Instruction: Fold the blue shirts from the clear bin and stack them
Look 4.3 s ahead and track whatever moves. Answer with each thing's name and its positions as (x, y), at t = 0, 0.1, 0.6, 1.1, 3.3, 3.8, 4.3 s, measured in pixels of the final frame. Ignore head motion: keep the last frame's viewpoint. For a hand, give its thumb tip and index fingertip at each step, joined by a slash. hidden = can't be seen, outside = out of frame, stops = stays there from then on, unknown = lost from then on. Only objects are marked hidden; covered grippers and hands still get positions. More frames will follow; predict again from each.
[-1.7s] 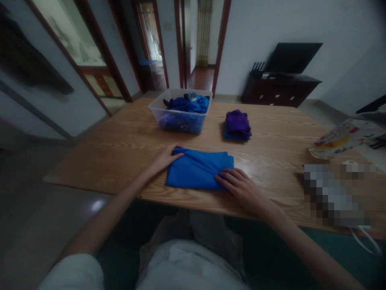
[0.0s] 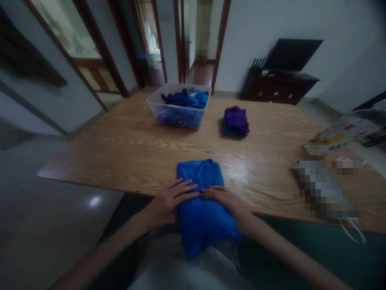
blue shirt: (204, 205) (204, 197) (199, 178) (196, 177) (240, 119) stops
blue shirt with white print: (196, 98) (196, 98) (196, 98) (196, 98) (196, 98) (194, 100) (198, 85)
left hand: (184, 213)/(197, 195) (187, 208)/(193, 194) (182, 177)/(176, 179) (183, 196)/(196, 177) (239, 117)/(234, 108) (193, 99)/(191, 89) (194, 69)/(195, 62)
right hand: (211, 218)/(201, 199) (214, 203)/(207, 188) (215, 171)/(216, 159) (204, 203)/(197, 179) (244, 90)/(234, 89) unknown

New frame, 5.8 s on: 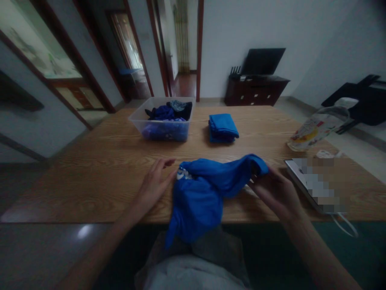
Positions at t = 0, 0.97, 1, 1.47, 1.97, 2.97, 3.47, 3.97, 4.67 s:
blue shirt with white print: (205, 189) (181, 176) (181, 180) (188, 178) (203, 190) (186, 184) stops
left hand: (177, 171)/(176, 164) (133, 180)/(128, 168) (133, 180)/(128, 168) (136, 201)/(139, 186) (100, 159)/(109, 162) (119, 167)/(122, 165) (128, 166)/(131, 156) (123, 140)/(125, 145) (136, 155)/(132, 153)
right hand: (264, 164)/(262, 164) (285, 165)/(266, 155) (277, 167)/(259, 157) (229, 187)/(221, 180) (273, 150)/(273, 148) (234, 173)/(233, 174) (212, 167)/(206, 160) (161, 161)/(159, 161) (157, 169)/(147, 169)

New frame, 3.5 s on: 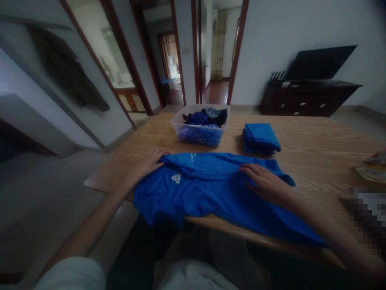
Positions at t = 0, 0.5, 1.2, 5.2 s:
blue shirt with white print: (214, 189) (212, 188) (213, 189) (222, 196)
left hand: (165, 162)/(168, 154) (164, 140)/(164, 144) (172, 154)/(168, 152) (168, 145)/(169, 137)
right hand: (246, 179)/(239, 170) (193, 163)/(191, 162) (189, 170)/(181, 168) (292, 167)/(286, 165)

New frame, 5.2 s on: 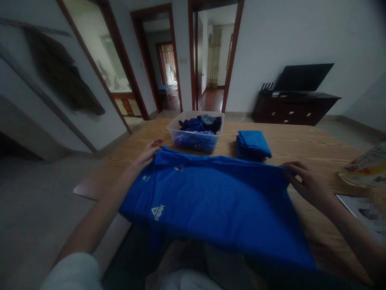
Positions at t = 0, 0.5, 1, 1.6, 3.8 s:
blue shirt with white print: (217, 201) (215, 209) (216, 210) (214, 208) (211, 215)
left hand: (164, 151)/(165, 142) (154, 163)/(155, 154) (158, 163)/(158, 156) (152, 171)/(150, 169) (99, 268)/(100, 265)

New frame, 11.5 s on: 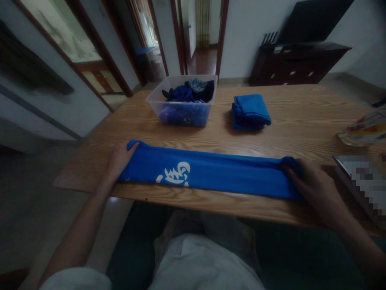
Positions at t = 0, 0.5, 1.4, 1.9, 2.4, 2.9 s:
blue shirt with white print: (208, 171) (204, 170) (205, 170) (211, 172) (225, 172) (182, 172)
left hand: (138, 143)/(135, 144) (151, 148)/(152, 140) (138, 152)/(131, 146) (135, 156)/(135, 153) (167, 161)/(164, 151) (138, 155)/(143, 149)
right hand: (285, 166)/(291, 170) (264, 177)/(257, 159) (276, 172)/(271, 157) (285, 167)/(293, 168) unknown

